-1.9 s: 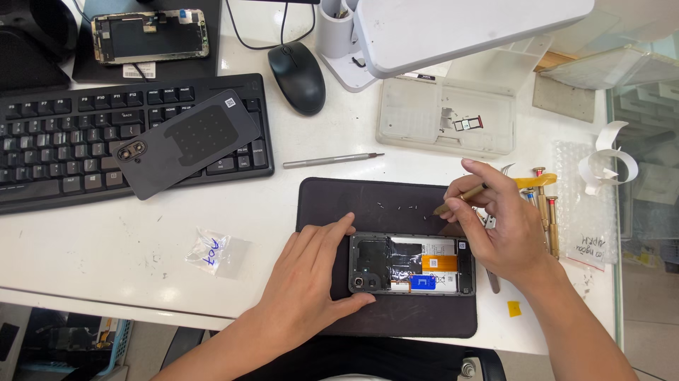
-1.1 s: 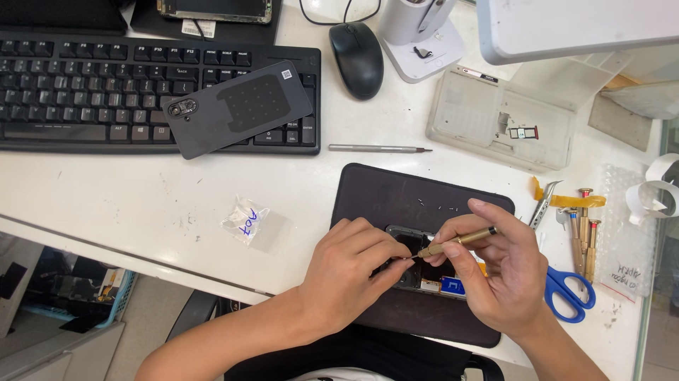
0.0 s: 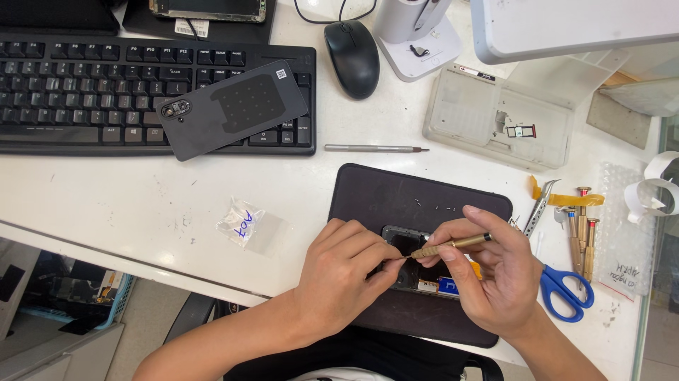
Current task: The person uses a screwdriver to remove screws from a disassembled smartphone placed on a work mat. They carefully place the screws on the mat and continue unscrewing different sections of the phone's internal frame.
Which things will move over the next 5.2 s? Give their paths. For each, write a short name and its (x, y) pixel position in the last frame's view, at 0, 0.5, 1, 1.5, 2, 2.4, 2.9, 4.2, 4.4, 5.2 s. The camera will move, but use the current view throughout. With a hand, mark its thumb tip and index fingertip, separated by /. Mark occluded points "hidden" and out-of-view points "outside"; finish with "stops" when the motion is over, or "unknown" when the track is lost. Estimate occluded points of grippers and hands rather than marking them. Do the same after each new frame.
gold precision screwdriver: (450, 246) (448, 244) (445, 246) (422, 282) (408, 285) (411, 294) hidden hidden hidden hidden
left hand: (401, 264)/(396, 260) (400, 265)/(395, 260) (402, 265)/(391, 263) (387, 304)/(386, 227) (386, 300)/(386, 228) (381, 305)/(386, 228) (386, 299)/(389, 225) (380, 303)/(388, 223) (382, 307)/(387, 222) (385, 297)/(389, 222)
right hand: (446, 250)/(466, 209) (447, 247)/(466, 207) (442, 251)/(461, 212) (415, 290)/(428, 257) (400, 294)/(408, 260) (390, 309)/(385, 295) (412, 313)/(386, 279) (405, 312)/(374, 282) (402, 319)/(378, 288) (399, 317)/(390, 278)

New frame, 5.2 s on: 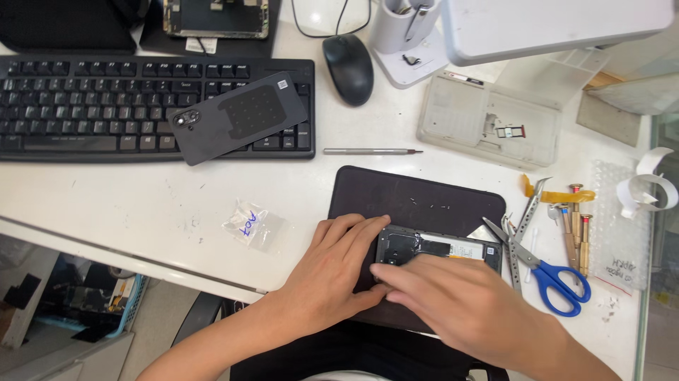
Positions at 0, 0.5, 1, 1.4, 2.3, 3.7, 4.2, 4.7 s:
gold precision screwdriver: hidden (493, 191) (463, 191) (469, 193) (458, 218) (436, 238) stops
tiny screw: hidden (418, 199) (417, 200) (418, 202) (402, 230) (392, 245) (392, 245) hidden
left hand: (385, 292)/(386, 218) (385, 293)/(387, 217) (387, 295)/(387, 219) (389, 294)/(384, 219) (396, 249)/(388, 218) (388, 250)/(380, 248) (387, 249)/(380, 248) (392, 251)/(384, 248)
right hand: (397, 308)/(387, 271) (485, 194)/(515, 154) (457, 194)/(475, 161) (464, 194)/(483, 162) (452, 224)/(473, 187) (433, 244)/(448, 207) stops

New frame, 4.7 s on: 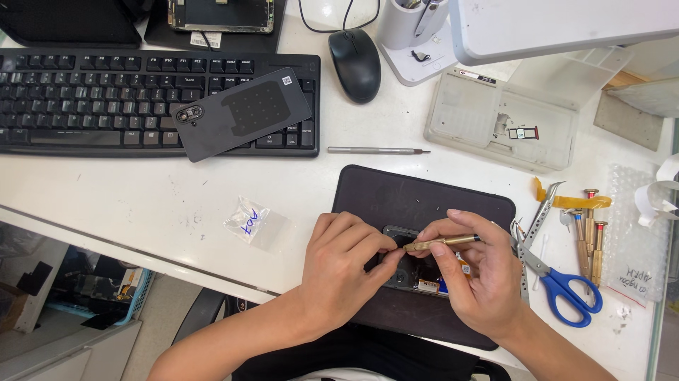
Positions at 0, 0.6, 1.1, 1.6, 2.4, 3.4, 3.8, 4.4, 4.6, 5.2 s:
gold precision screwdriver: (442, 242) (424, 284) (414, 287) (411, 300) hidden hidden hidden hidden hidden (488, 195)
left hand: (398, 254)/(390, 251) (382, 306)/(384, 224) (380, 300)/(385, 224) (380, 298)/(384, 225) (374, 296)/(384, 223) stops
right hand: (438, 247)/(453, 211) (421, 289)/(423, 263) (413, 297)/(419, 269) (406, 319)/(388, 306) (406, 307)/(390, 278) (398, 306)/(391, 277) (404, 308)/(393, 283) (401, 308)/(391, 275) (390, 313)/(378, 273) (477, 196)/(505, 156)

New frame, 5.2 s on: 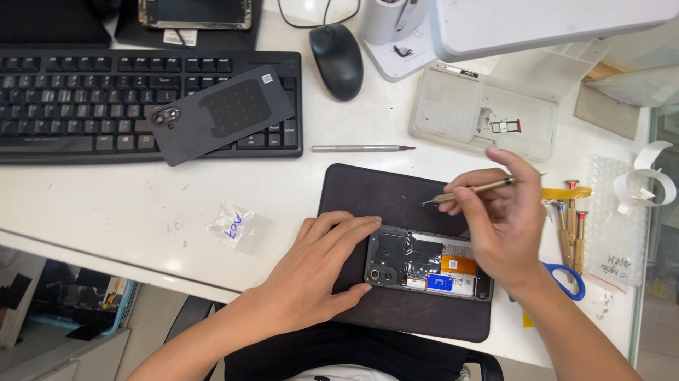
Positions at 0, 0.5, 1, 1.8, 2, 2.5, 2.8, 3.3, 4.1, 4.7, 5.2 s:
gold precision screwdriver: (475, 189) (478, 195) (488, 193) (487, 206) (459, 230) (445, 238) (446, 239) (443, 239) (446, 260) (429, 273) (424, 275)
tiny screw: hidden hidden hidden (432, 216) (404, 240) (396, 247) (396, 248) (396, 250) (387, 262) hidden hidden
left hand: (364, 293)/(377, 224) (368, 292)/(378, 221) (368, 291)/(378, 221) (377, 285)/(380, 221) (396, 264)/(390, 228) (393, 254)/(388, 245) (393, 254)/(387, 246) (394, 255)/(388, 249) (382, 251)/(379, 246) (362, 239)/(366, 226) (367, 242)/(367, 232)
right hand: (464, 191)/(490, 151) (466, 192)/(489, 159) (477, 189)/(497, 156) (476, 203)/(501, 166) (454, 229)/(477, 190) (439, 239)/(456, 202) (439, 239)/(458, 203) (436, 240)/(455, 203) (444, 262)/(473, 228) (424, 275)/(430, 248) (419, 277)/(425, 251)

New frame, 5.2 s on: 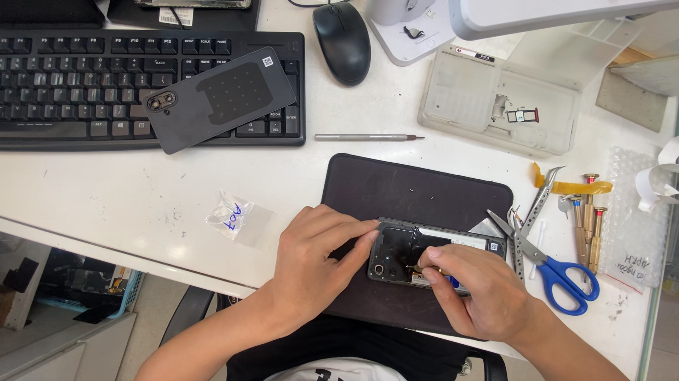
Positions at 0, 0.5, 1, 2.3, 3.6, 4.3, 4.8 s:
gold precision screwdriver: (434, 271) (442, 285) hidden (448, 276) (437, 269) (428, 283) (425, 284)
left hand: (374, 236)/(374, 225) (374, 229)/(357, 247) (378, 237)/(373, 231) (385, 250)/(366, 249) (394, 271)/(376, 266) (397, 302)/(403, 218) (397, 298)/(403, 220)
right hand: (428, 272)/(436, 247) (439, 307)/(411, 286) (424, 296)/(413, 273) (439, 292)/(434, 253) (426, 278)/(456, 244) (426, 292)/(438, 269) (417, 291)/(434, 271)

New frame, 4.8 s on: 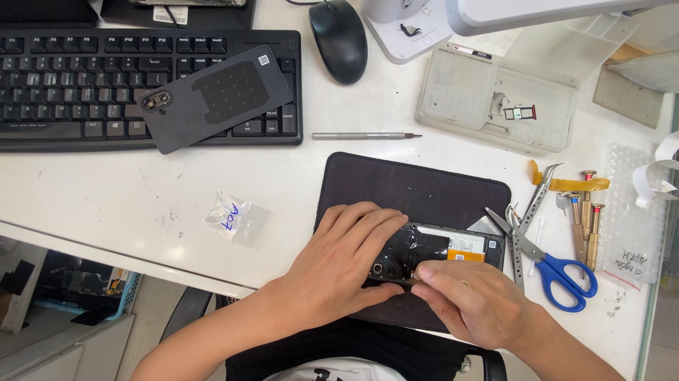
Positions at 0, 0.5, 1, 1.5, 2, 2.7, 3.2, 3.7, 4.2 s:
gold precision screwdriver: (423, 283) (434, 297) hidden hidden hidden hidden (478, 189) (485, 185) (473, 210)
left hand: (396, 297)/(401, 219) (395, 294)/(401, 219) (393, 288)/(402, 220) (394, 288)/(400, 218) (395, 289)/(396, 206) (394, 292)/(392, 198) (397, 292)/(396, 201) (402, 295)/(398, 203) (404, 250)/(398, 221)
right hand: (415, 290)/(432, 270) (434, 324)/(410, 302) (418, 306)/(411, 275) (421, 309)/(403, 273) (421, 304)/(407, 272) (437, 312)/(411, 260) (465, 191)/(489, 156) (472, 186)/(496, 150) (460, 215)/(486, 171)

